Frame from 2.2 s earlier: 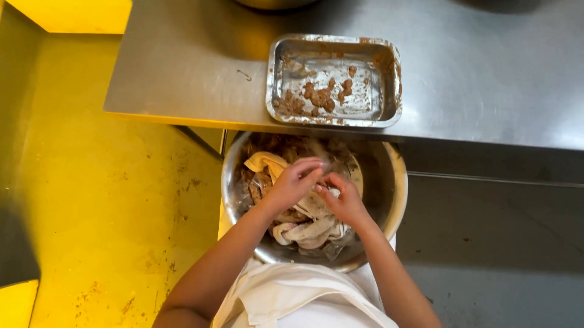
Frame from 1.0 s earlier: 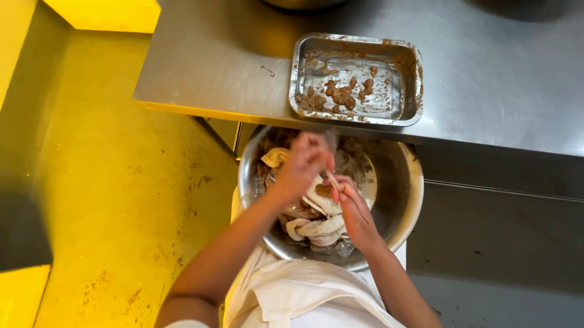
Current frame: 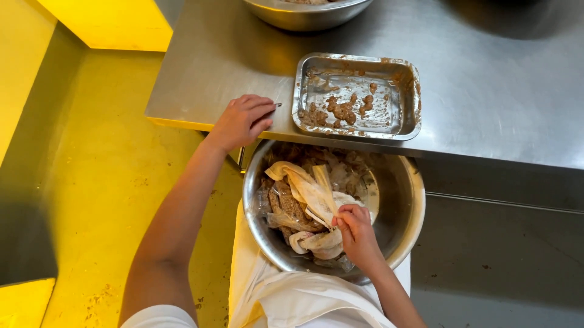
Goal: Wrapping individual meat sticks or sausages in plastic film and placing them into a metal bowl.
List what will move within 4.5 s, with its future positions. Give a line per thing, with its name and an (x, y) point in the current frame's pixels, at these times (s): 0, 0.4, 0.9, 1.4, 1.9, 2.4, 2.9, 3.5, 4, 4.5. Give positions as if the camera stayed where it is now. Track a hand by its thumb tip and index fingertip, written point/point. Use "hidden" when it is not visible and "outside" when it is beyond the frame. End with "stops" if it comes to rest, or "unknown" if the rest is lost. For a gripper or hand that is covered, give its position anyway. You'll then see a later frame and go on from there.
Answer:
small metal safety pin: (276, 105) hidden hidden hidden (237, 107) stops
white cloth with dark stripes: (316, 200) (316, 200) (316, 200) (316, 200) (316, 200) (316, 200) (316, 200) (316, 200) (335, 221) (315, 215)
plastic-wrapped sausage: (335, 210) (342, 198) (354, 193) (352, 204) (334, 221) (336, 220) (335, 225) (350, 238) (327, 214) (326, 207)
left hand: (271, 120)/(274, 108) (281, 146)/(289, 143) (349, 199)/(347, 200) (285, 119)/(289, 117) (338, 201)/(341, 208) (337, 219)/(337, 219) (332, 224)/(333, 221) (338, 190)/(342, 185) (330, 207)/(331, 212) (317, 222)/(322, 202)
right hand: (339, 219)/(335, 228) (361, 193)/(357, 189) (356, 192)/(354, 188) (352, 198)/(347, 201) (347, 210)/(347, 205) (342, 218)/(340, 213) (336, 226)/(336, 222) (347, 220)/(343, 223) (333, 225)/(330, 224) (338, 186)/(338, 173)

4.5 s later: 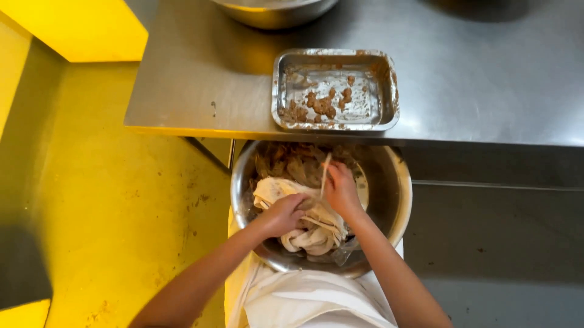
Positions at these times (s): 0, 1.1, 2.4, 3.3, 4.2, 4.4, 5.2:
small metal safety pin: (214, 109) (214, 109) (214, 109) (214, 109) (302, 185) (289, 168) (245, 113)
plastic-wrapped sausage: hidden (328, 214) (357, 200) (326, 204) (325, 180) (318, 181) (327, 210)
left hand: (305, 218)/(309, 198) (308, 150)/(310, 151) (270, 159)/(279, 131) (246, 140)/(245, 133) (329, 179)/(328, 177) (278, 132)/(278, 130) (321, 212)/(318, 210)
right hand: (324, 181)/(323, 168) (330, 196)/(322, 203) (357, 198)/(354, 201) (343, 199)/(341, 195) (336, 181)/(334, 182) (338, 182)/(336, 181) (328, 209)/(333, 202)

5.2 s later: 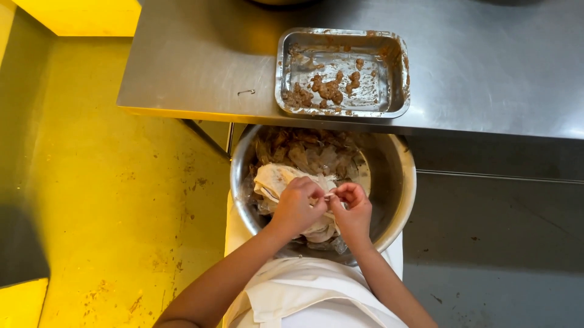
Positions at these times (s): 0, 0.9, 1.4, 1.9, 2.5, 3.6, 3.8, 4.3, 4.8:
white cloth with dark stripes: (288, 187) (309, 198) (309, 201) (312, 214) stops
plastic-wrapped sausage: (329, 199) (329, 215) (304, 194) (287, 69) hidden hidden hidden hidden hidden
plastic-wrapped sausage: hidden hidden hidden hidden (322, 197) (356, 190) (405, 205) (325, 182) (334, 190)
left hand: (323, 201)/(321, 199) (299, 192)/(301, 184) (303, 186)/(299, 184) (286, 103)/(285, 72) (335, 150)/(338, 153) (335, 183)/(335, 176) (309, 115)/(307, 112) (318, 177)/(322, 167) (325, 176)/(330, 186)
right hand: (330, 198)/(336, 191) (326, 199)/(319, 200) (316, 208)/(310, 211) (312, 134)/(322, 129) (334, 168)/(328, 168) (356, 191)/(352, 199) (408, 195)/(396, 202) (332, 184)/(332, 190) (336, 186)/(334, 184)

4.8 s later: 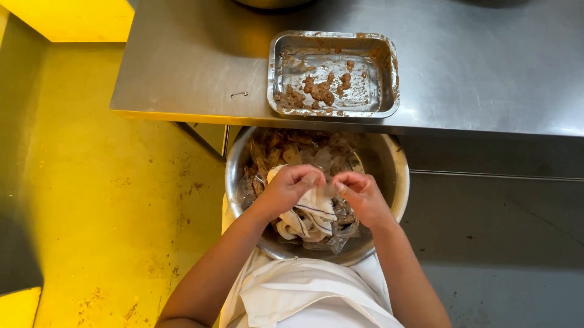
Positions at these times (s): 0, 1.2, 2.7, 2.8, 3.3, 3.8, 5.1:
plastic-wrapped sausage: (328, 188) (319, 205) (296, 102) outside hidden hidden hidden
plastic-wrapped sausage: hidden hidden hidden hidden (340, 186) (321, 207) (381, 190)
left hand: (318, 174)/(323, 183) (318, 206)/(320, 205) (293, 129)/(300, 104) (291, 89)/(290, 46) (334, 161)/(333, 161) (315, 142)/(318, 150) (266, 125)/(289, 88)
right hand: (330, 183)/(328, 182) (325, 205)/(319, 201) (324, 155)/(323, 146) (323, 155)/(321, 154) (353, 149)/(340, 143) (330, 186)/(324, 191) (386, 190)/(375, 195)

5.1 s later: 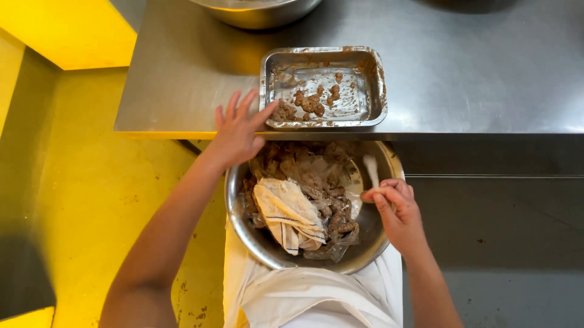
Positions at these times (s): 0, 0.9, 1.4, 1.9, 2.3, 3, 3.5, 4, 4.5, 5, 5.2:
white cloth with dark stripes: (288, 213) (288, 213) (288, 213) (288, 213) (288, 213) (293, 229) (267, 211) stops
plastic-wrapped sausage: (370, 195) (311, 198) (313, 217) (317, 213) (317, 211) (301, 212) (299, 198) hidden hidden hidden hidden
plastic-wrapped sausage: hidden hidden hidden hidden hidden hidden hidden (330, 207) (312, 225) (332, 227) (328, 211)
left hand: (258, 138)/(277, 103) (313, 192)/(313, 187) (310, 211)/(309, 208) (315, 207)/(317, 205) (313, 206)/(315, 208) (300, 204)/(298, 204) (303, 210)/(304, 186) (294, 178)/(294, 170) (312, 162)/(319, 174) (297, 168)/(305, 162) (326, 207)/(335, 188)
right hand: (375, 195)/(366, 200) (318, 199)/(316, 195) (313, 209)/(315, 204) (317, 214)/(313, 217) (318, 210)/(313, 206) (308, 212)/(304, 216) (322, 186)/(320, 176) (331, 202)/(331, 203) (324, 196)/(319, 200) (329, 206)/(323, 213) (327, 197)/(320, 210)

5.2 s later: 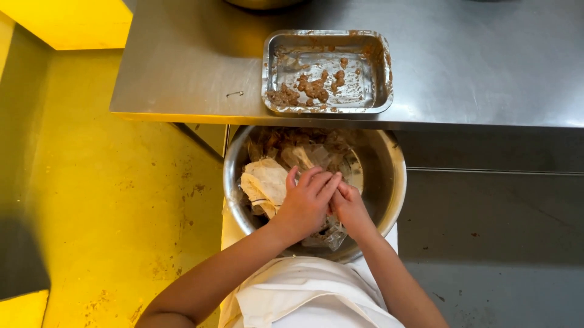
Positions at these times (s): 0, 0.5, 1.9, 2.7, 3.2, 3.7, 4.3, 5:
white cloth with dark stripes: (267, 187) (267, 187) (267, 187) (267, 187) (267, 187) (282, 199) (283, 199) (270, 191)
plastic-wrapped sausage: (329, 200) (365, 191) (321, 177) (316, 201) (316, 213) (309, 215) (284, 206) hidden
left hand: (328, 196)/(337, 176) (333, 174)/(332, 168) (319, 167)/(320, 160) (313, 207)/(313, 201) (308, 208)/(310, 208) (294, 181)/(296, 178) (270, 186)/(275, 192) (284, 95)/(281, 57)
right hand: (328, 186)/(321, 199) (364, 195)/(360, 209) (325, 179)/(323, 174) (317, 202)/(318, 195) (316, 208)/(320, 205) (311, 196)/(305, 199) (288, 215)/(285, 221) (321, 179)/(319, 179)

